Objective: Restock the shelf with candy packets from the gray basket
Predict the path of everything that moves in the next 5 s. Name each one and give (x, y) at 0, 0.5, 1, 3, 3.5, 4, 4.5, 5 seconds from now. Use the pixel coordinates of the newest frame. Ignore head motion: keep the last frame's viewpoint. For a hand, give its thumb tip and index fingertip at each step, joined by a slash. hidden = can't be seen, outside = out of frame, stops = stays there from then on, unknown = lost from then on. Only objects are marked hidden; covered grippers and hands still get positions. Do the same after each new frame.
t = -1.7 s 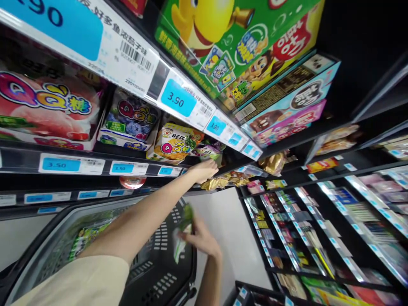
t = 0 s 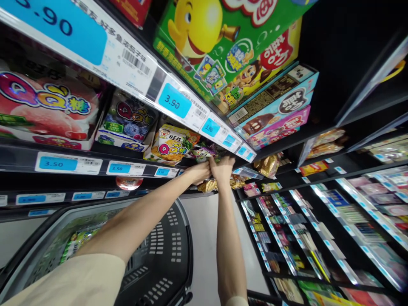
green candy packet: hidden hidden hidden hidden hidden (147, 254) (238, 178) (222, 161)
left hand: (204, 177)/(212, 174) (205, 177)/(211, 170) (205, 178)/(211, 170) (214, 172)/(220, 176) unknown

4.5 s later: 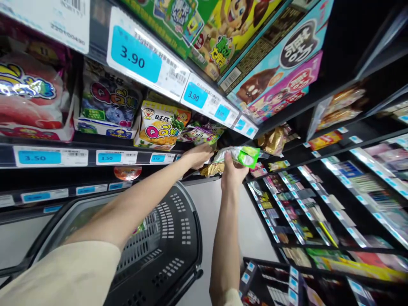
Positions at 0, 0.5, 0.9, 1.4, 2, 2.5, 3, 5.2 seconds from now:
green candy packet: (238, 156) (221, 142) (221, 139) (217, 142) (217, 137) (212, 142) stops
right hand: (225, 153)/(236, 147) (216, 136)/(231, 138) (211, 138)/(227, 136) (214, 135)/(219, 136) (211, 136)/(220, 133) (210, 144)/(210, 144) (214, 148)/(208, 147) (221, 183)/(225, 172)

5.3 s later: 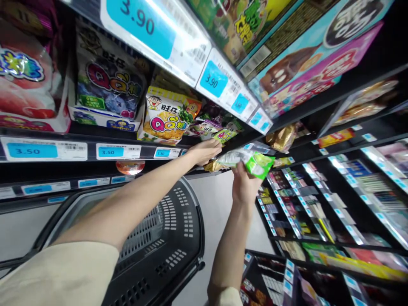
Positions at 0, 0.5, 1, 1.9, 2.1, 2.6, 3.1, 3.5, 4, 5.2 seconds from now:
green candy packet: (248, 162) (234, 138) (236, 137) (232, 135) (225, 134) (218, 134) (220, 137) (220, 137) (229, 137) (217, 140)
left hand: (211, 157)/(216, 151) (213, 155)/(220, 153) (214, 156)/(219, 160) (212, 154)/(220, 155) (212, 154)/(219, 155) (213, 155)/(218, 152) (216, 158)/(214, 150) (215, 158)/(221, 154) (213, 156)/(219, 156) (184, 145)/(194, 151)
right hand: (236, 165)/(247, 156) (231, 134)/(243, 135) (224, 137)/(240, 136) (226, 135)/(247, 126) (227, 142)/(238, 126) (224, 139)/(224, 124) (229, 137)/(229, 125) (225, 137)/(229, 123) (224, 143)/(234, 126) unknown

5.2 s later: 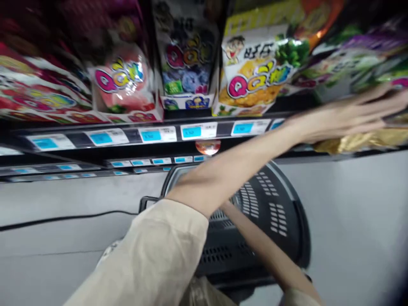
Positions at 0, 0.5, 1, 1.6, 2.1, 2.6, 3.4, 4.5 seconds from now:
green candy packet: (379, 76) (358, 80) outside outside outside outside outside outside
green candy packet: hidden hidden (207, 203) (231, 200) (210, 202) (207, 200) (226, 179) (352, 126)
left hand: (272, 113)/(294, 118) (306, 108)/(297, 111) (334, 122)/(366, 114) outside (393, 77)/(394, 83) (402, 69)/(382, 81) outside (374, 163)/outside

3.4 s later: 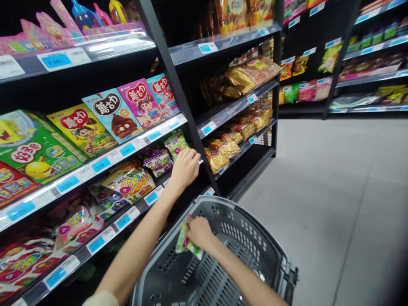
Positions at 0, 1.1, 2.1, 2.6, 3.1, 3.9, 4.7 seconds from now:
green candy packet: (188, 239) (180, 171) (181, 156) (181, 149) stops
gray shopping basket: (214, 263) (214, 263) (214, 263) (214, 263) (214, 263) (225, 278) (228, 274)
left hand: (196, 161)/(198, 160) (183, 180)/(177, 158) unknown
right hand: (188, 224)/(188, 223) (201, 192)/(202, 182) (195, 207)/(191, 204) (181, 209)/(178, 207) (182, 209)/(182, 206) (225, 205)/(226, 192) outside

